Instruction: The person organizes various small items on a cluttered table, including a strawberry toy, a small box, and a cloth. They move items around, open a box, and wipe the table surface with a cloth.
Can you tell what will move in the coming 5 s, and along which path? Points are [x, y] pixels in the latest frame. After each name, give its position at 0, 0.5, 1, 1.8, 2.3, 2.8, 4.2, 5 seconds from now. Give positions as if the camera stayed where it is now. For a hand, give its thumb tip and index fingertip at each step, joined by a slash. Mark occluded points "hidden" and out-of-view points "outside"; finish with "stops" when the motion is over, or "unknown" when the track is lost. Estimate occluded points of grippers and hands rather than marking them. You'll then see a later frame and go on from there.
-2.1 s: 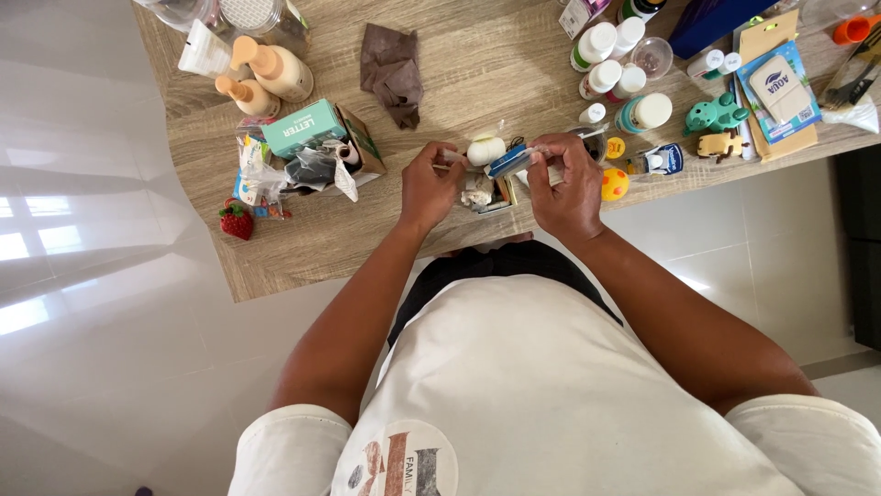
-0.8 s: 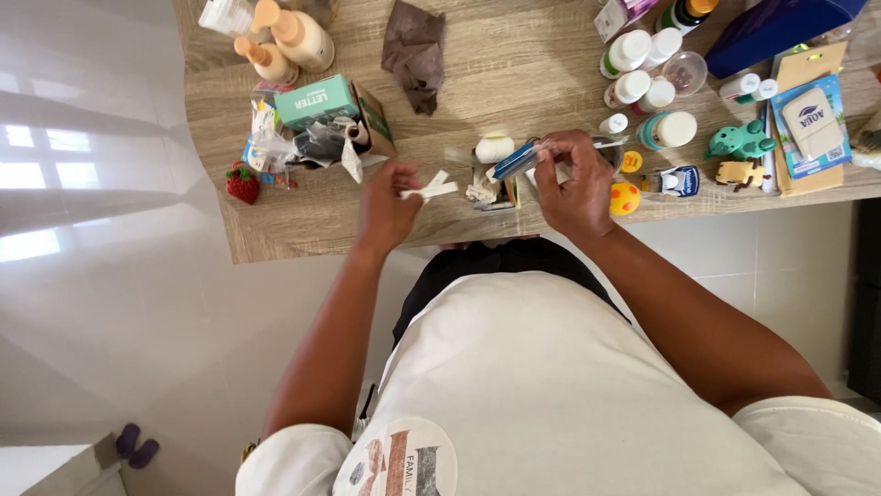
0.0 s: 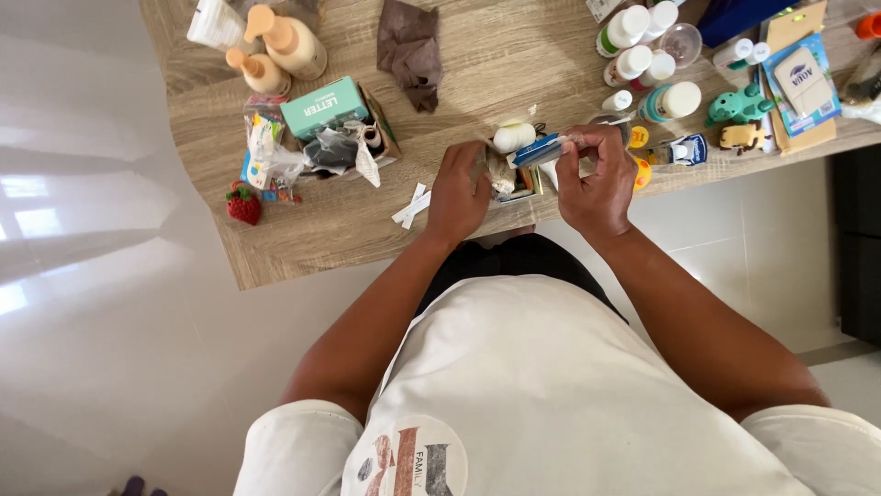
flat blue and white packets: [537, 150] [547, 152] [549, 148] [544, 149] [545, 148] [547, 157] [431, 132] [467, 132]
clear plastic sleeve: [485, 149] [490, 150] [495, 150] [490, 159] [489, 152] [465, 145] [445, 130] [487, 135]
bundle of white plastic spoons: [513, 138] [513, 138] [513, 138] [513, 138] [513, 138] [513, 138] hidden [501, 105]
left hand: [482, 174]/[480, 146] [492, 162]/[490, 153] [492, 154]/[489, 139] [479, 166]/[481, 156] [481, 156]/[480, 157] [464, 155]/[465, 177] [454, 131]/[459, 142] [516, 147]/[494, 124]
right hand: [569, 141]/[577, 141] [579, 146]/[585, 151] [576, 139]/[583, 140] [571, 133]/[579, 132] [574, 136]/[582, 136] [577, 147]/[586, 151] [472, 122]/[470, 95] [506, 115]/[493, 91]

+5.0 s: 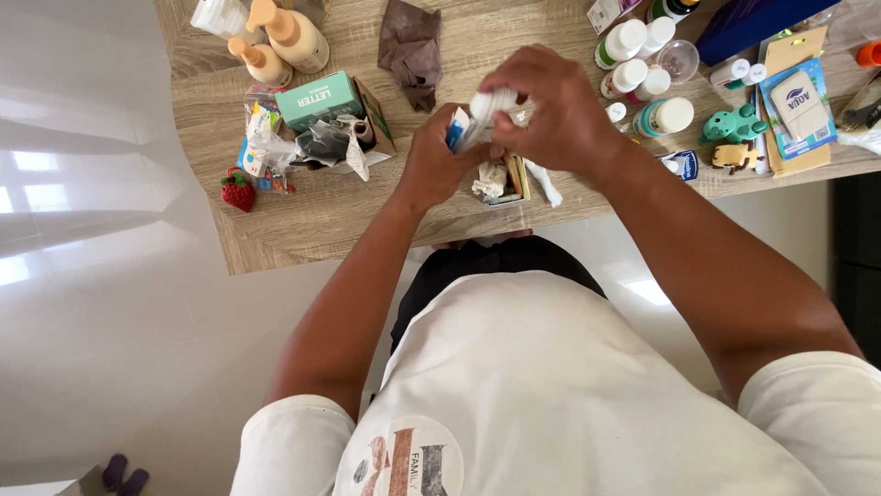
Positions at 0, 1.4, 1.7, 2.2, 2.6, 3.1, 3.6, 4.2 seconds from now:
small open cardboard box: [505, 182] [504, 156] [489, 172] [492, 161] [492, 161] [492, 161] [492, 161] [492, 154]
flat blue and white packets: [457, 132] [378, 175] [349, 188] [300, 201] [364, 206] [437, 172] [438, 174] [421, 170]
bundle of white plastic spoons: [491, 107] [394, 150] [366, 162] [315, 172] [382, 184] [446, 151] [446, 151] [421, 144]
left hand: [504, 150]/[484, 126] [417, 185]/[404, 179] [390, 195]/[382, 194] [343, 208]/[336, 209] [401, 222]/[384, 219] [470, 182]/[454, 186] [470, 181]/[456, 168] [462, 173]/[445, 162]
right hand: [495, 117]/[482, 93] [478, 179]/[489, 178] [488, 173]/[484, 144] [416, 209]/[402, 189] [480, 197]/[488, 178] [492, 170]/[494, 164] [488, 162]/[492, 156] [479, 169]/[483, 164]

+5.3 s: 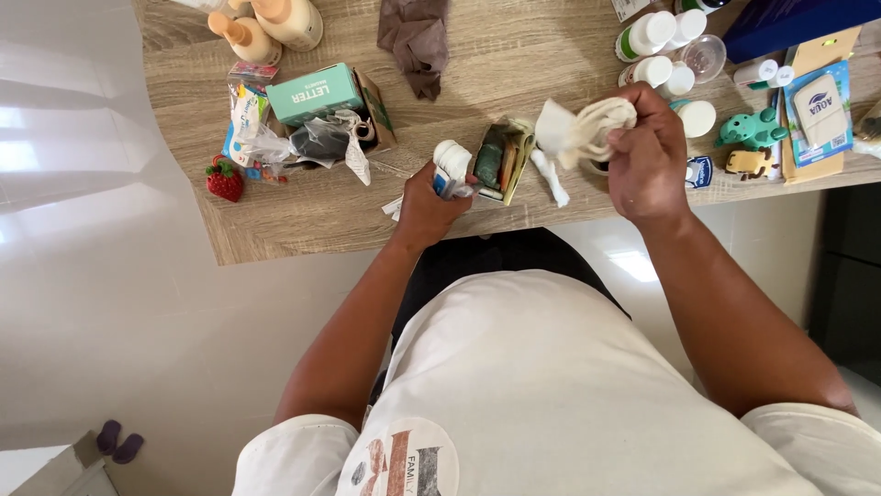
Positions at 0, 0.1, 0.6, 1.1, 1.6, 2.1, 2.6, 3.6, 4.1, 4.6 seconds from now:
flat blue and white packets: [440, 183] [439, 183] [435, 180] [437, 182] [443, 181] [444, 152] [466, 129] [460, 106] [461, 108] [462, 131]
bundle of white plastic spoons: [453, 160] [451, 159] [447, 158] [449, 160] [456, 160] [455, 126] [480, 101] [472, 81] [473, 82] [472, 104]
white cloth drawstring pouch: [578, 131] [569, 153] hidden hidden hidden hidden hidden [543, 182] [559, 183] [539, 155]
left hand: [475, 192]/[466, 175] [470, 194]/[465, 175] [461, 195]/[460, 179] [467, 197]/[464, 182] [470, 198]/[465, 182] [471, 168]/[462, 151] [486, 148]/[474, 129] [485, 125]/[481, 119] [489, 124]/[480, 117] [491, 135]/[478, 127]
right hand: [608, 141]/[606, 121] [594, 150]/[587, 126] [501, 220]/[491, 194] [503, 218]/[487, 182] [510, 204]/[494, 147] [520, 197]/[494, 136] [521, 209]/[493, 161] [526, 195]/[509, 196] [555, 145]/[550, 140] [533, 124]/[523, 118]

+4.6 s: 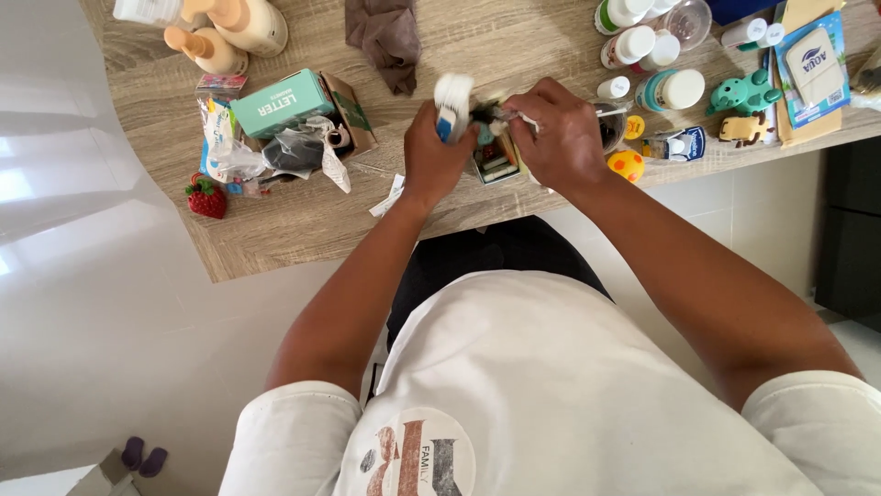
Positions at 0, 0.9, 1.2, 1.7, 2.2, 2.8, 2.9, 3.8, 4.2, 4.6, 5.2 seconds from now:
flat blue and white packets: [445, 125] [480, 159] [474, 158] [425, 210] [366, 273] [240, 248] [227, 263] [434, 156] [444, 131] [438, 120] [434, 126]
bundle of white plastic spoons: [453, 96] [498, 146] [492, 140] [391, 148] [333, 210] [228, 232] [208, 246] [445, 132] [463, 107] [456, 95] [451, 102]
white cloth drawstring pouch: [526, 145] [550, 149] [553, 149] [543, 149] [525, 160] [526, 173] [533, 181] [562, 181] [540, 164] [497, 145] [474, 107]
small teal wrapped packet: [483, 134] hidden hidden [466, 155] [424, 229] [306, 220] stops
left hand: [476, 127]/[461, 120] [486, 176]/[476, 148] [482, 167]/[472, 150] [434, 160]/[431, 160] [375, 229]/[371, 216] [266, 232]/[266, 246] [243, 238]/[256, 260] [468, 163]/[470, 147] [479, 138]/[480, 131] [469, 137]/[481, 116] [462, 140]/[460, 139]
right hand: [517, 113]/[506, 108] [528, 119]/[524, 105] [528, 118]/[523, 108] [515, 127]/[515, 112] [506, 131]/[504, 113] [516, 138]/[517, 123] [528, 144]/[531, 134] [582, 137]/[579, 127] [563, 141]/[552, 137] [512, 160]/[497, 130] [470, 146]/[461, 123]

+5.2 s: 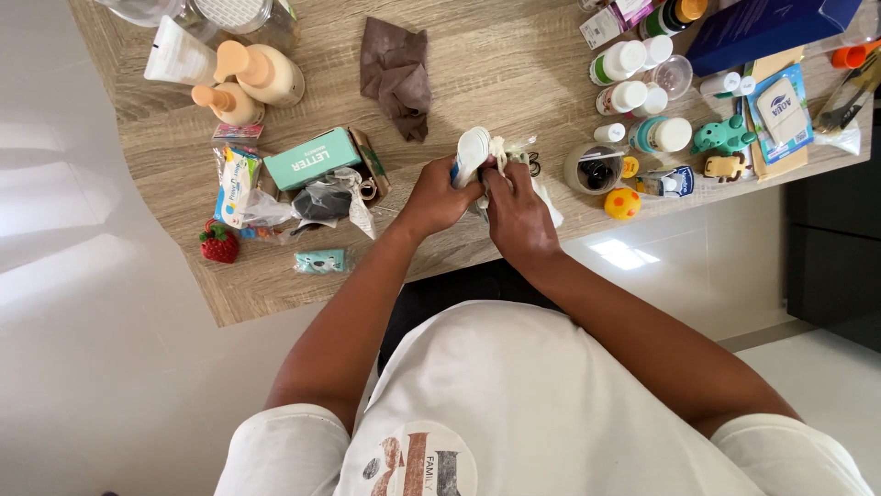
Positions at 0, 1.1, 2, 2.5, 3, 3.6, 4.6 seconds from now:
flat blue and white packets: [456, 172] [457, 191] hidden hidden hidden hidden hidden
bundle of white plastic spoons: [472, 150] [450, 166] [459, 193] [487, 188] [500, 200] [496, 189] [500, 225]
white cloth drawstring pouch: [498, 157] [503, 179] stops
left hand: [483, 185]/[481, 184] [488, 171]/[485, 180] [499, 178]/[494, 185] [515, 178]/[496, 175] [521, 187]/[497, 184] [506, 193]/[494, 179] [515, 232]/[507, 195]
right hand: [492, 190]/[484, 171] [536, 200]/[539, 180] [534, 208]/[527, 180] [531, 210]/[528, 181] [531, 211]/[529, 182] [553, 203]/[552, 177] [537, 206]/[540, 187]

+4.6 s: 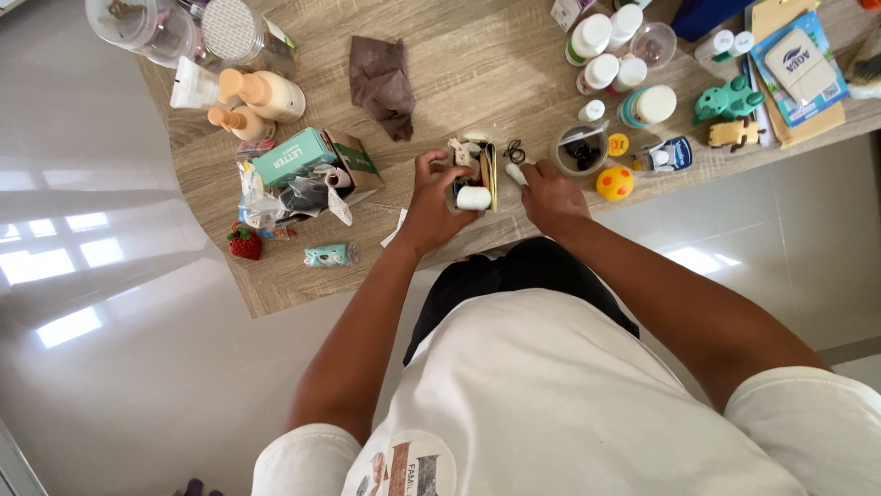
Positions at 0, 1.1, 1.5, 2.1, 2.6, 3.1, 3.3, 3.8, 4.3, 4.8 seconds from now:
small open cardboard box: [472, 176] [474, 174] [474, 171] [471, 174] [469, 176] [470, 177] [470, 176] [429, 134] [314, 107] [312, 124]
bundle of white plastic spoons: [474, 198] [474, 198] [474, 198] [474, 198] [474, 198] [474, 198] [474, 198] [435, 157] [314, 106] [304, 126]
white cloth drawstring pouch: [464, 156] [464, 156] [464, 156] [464, 156] [464, 156] [464, 156] [464, 156] [399, 119] [281, 121] [283, 141]
black hair ties: [515, 153] [480, 165] [476, 172] hidden hidden hidden hidden hidden hidden hidden
left hand: [485, 208]/[473, 172] [479, 213]/[470, 184] [475, 211]/[466, 178] [475, 215]/[467, 186] [475, 214]/[462, 183] [470, 218]/[443, 163] [452, 238]/[430, 183] [332, 256]/[313, 244] [329, 230]/[309, 223] [322, 227]/[310, 214]
right hand: [525, 187]/[525, 168] [489, 171]/[474, 158] [584, 159]/[589, 144] [594, 121]/[595, 119] [474, 177]/[476, 184] [517, 184]/[508, 135] [496, 213]/[484, 137] [450, 174]/[423, 88] [348, 107]/[277, 85] [341, 118]/[302, 101]

